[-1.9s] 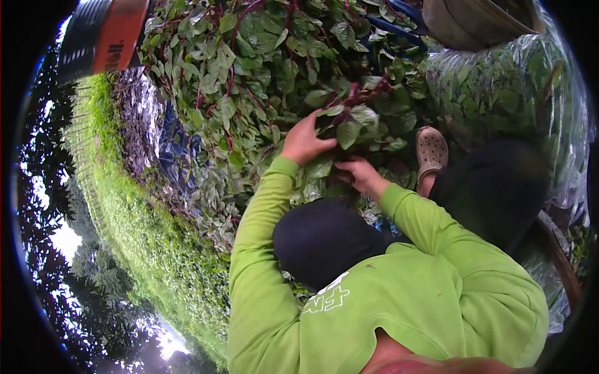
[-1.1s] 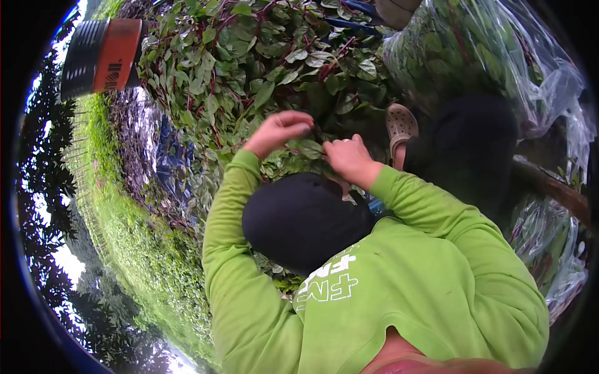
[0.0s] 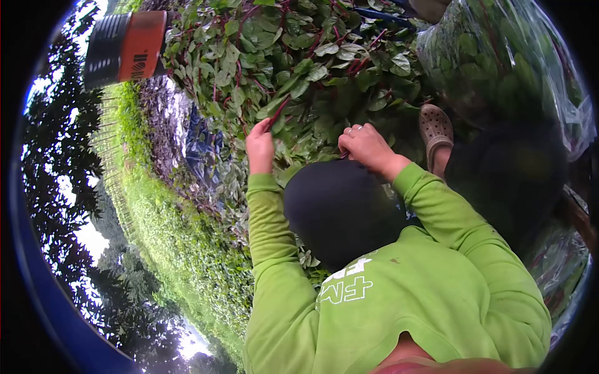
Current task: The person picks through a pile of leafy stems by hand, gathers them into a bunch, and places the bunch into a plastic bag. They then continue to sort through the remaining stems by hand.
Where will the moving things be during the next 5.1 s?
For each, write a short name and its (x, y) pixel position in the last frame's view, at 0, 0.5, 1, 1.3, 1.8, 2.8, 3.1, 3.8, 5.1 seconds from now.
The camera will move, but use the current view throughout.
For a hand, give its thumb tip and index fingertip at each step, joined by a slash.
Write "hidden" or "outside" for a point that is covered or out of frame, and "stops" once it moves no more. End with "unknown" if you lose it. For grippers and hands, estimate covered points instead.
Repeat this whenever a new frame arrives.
bunch of leafy red stems: (339, 155) (326, 154) (339, 142) (338, 143) (339, 138) (330, 156) (344, 150) (347, 157) (336, 140)
left hand: (269, 135)/(268, 118) (310, 161)/(316, 147) (302, 55)/(305, 49) (288, 57)/(289, 52) (330, 143)/(336, 139) (287, 102)/(289, 87) (342, 141)/(347, 137) (314, 82)/(314, 77) (296, 146)/(295, 149)
right hand: (347, 154)/(349, 151) (338, 150)/(336, 148) (354, 144)/(350, 142) (353, 144)/(350, 144) (357, 139)/(352, 139) (349, 151)/(343, 147) (358, 147)/(352, 140) (366, 150)/(358, 147) (354, 155)/(351, 151)

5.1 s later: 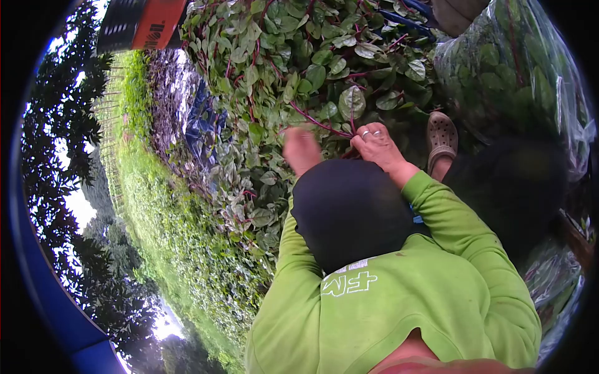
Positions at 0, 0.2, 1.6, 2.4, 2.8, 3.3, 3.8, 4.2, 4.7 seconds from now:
bunch of leafy red stems: (344, 131) (343, 133) (353, 149) (342, 142) (352, 149) (350, 151) (351, 147) (345, 145) (350, 153)
left hand: (304, 131)/(302, 134) (251, 141)/(257, 135) (353, 69)/(357, 66) (288, 140)/(284, 143) (368, 75)/(367, 69) (365, 77)/(363, 72) (326, 47)/(328, 41) (328, 85)/(326, 77) (342, 103)/(338, 96)

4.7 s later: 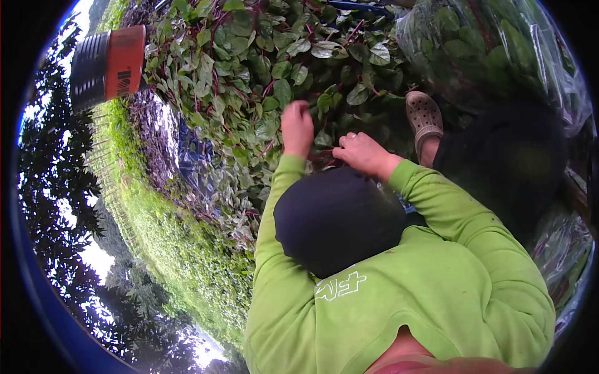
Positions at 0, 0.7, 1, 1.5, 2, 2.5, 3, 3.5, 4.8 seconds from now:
bunch of leafy red stems: (329, 159) (328, 154) (328, 158) (316, 163) (321, 157) (320, 160) (323, 160) (325, 148) (320, 151)
left hand: (311, 111)/(304, 105) (319, 146)/(322, 137) (296, 103)/(293, 97) (286, 113)/(284, 108) (262, 87)/(262, 76) (251, 114)/(248, 94) (296, 109)/(283, 104) (318, 157)/(316, 147) (255, 171)/(252, 169)
right hand: (344, 158)/(339, 155) (339, 152)/(336, 148) (340, 152)/(335, 149) (331, 155)/(330, 154) (337, 154)/(329, 153) (340, 154)/(337, 153) (338, 155)/(337, 153) (331, 160)/(326, 158) (331, 163)/(326, 161)

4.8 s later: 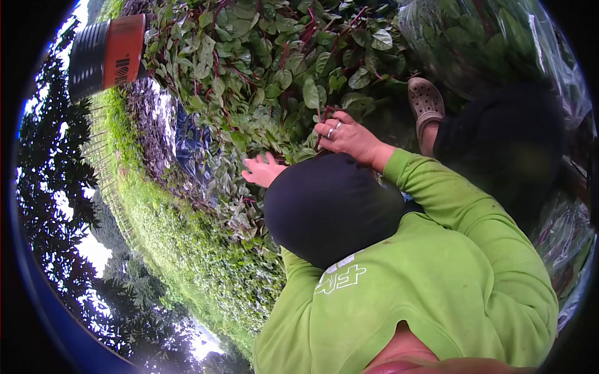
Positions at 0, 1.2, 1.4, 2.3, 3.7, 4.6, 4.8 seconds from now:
bunch of leafy red stems: (321, 131) (322, 134) (318, 142) (329, 135) (320, 142) (329, 118) (327, 124)
left hand: (253, 153)/(251, 152) (308, 99)/(311, 101) (223, 149)/(224, 146) (320, 128)/(324, 117) (215, 157)/(216, 160) (326, 130)/(330, 122) (308, 135)/(313, 130)
right hand: (332, 144)/(327, 142) (331, 146)/(328, 145) (335, 144)/(331, 144) (340, 131)/(335, 128) (334, 140)/(330, 134) (338, 131)/(336, 123) (338, 137)/(336, 133)

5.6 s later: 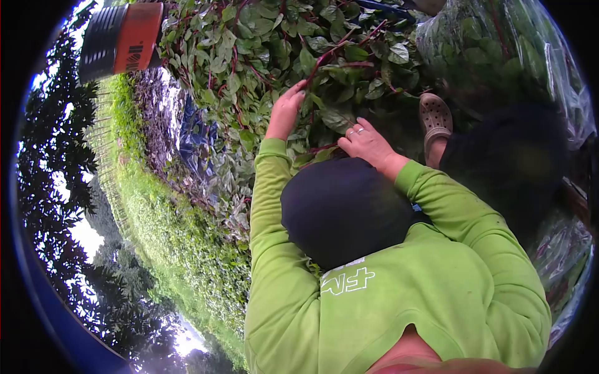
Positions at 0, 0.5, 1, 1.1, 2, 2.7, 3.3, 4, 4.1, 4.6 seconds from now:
bunch of leafy red stems: (332, 146) (330, 151) (326, 150) (325, 148) (321, 151) (332, 136) (323, 157) (328, 155) (328, 152) (332, 149)
left hand: (302, 95)/(302, 85) (296, 129)/(301, 120) (297, 144)/(302, 135) (301, 149)/(307, 140) (271, 136)/(261, 130) (338, 133)/(341, 133) (253, 118)/(255, 109) (302, 134)/(304, 128) (309, 146)/(310, 140) (320, 59)/(320, 54)
right hand: (350, 146)/(347, 145) (348, 144)/(345, 140) (345, 145)/(340, 138) (345, 144)/(340, 138) (338, 158)/(328, 154) (334, 165)/(333, 164) (342, 156)/(334, 151) (348, 150)/(345, 143) stops

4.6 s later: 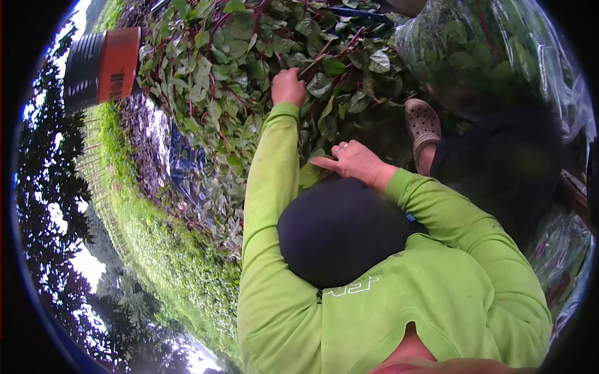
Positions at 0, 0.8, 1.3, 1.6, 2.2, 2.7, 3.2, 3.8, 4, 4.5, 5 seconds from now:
left hand: (298, 77)/(299, 72) (299, 144)/(299, 135) (275, 92)/(274, 81) (254, 122)/(256, 110) (305, 77)/(304, 69) (275, 120)/(280, 110) (308, 181)/(315, 177) (296, 95)/(301, 89) (257, 114)/(256, 103) (303, 165)/(310, 154) (286, 74)/(280, 69)

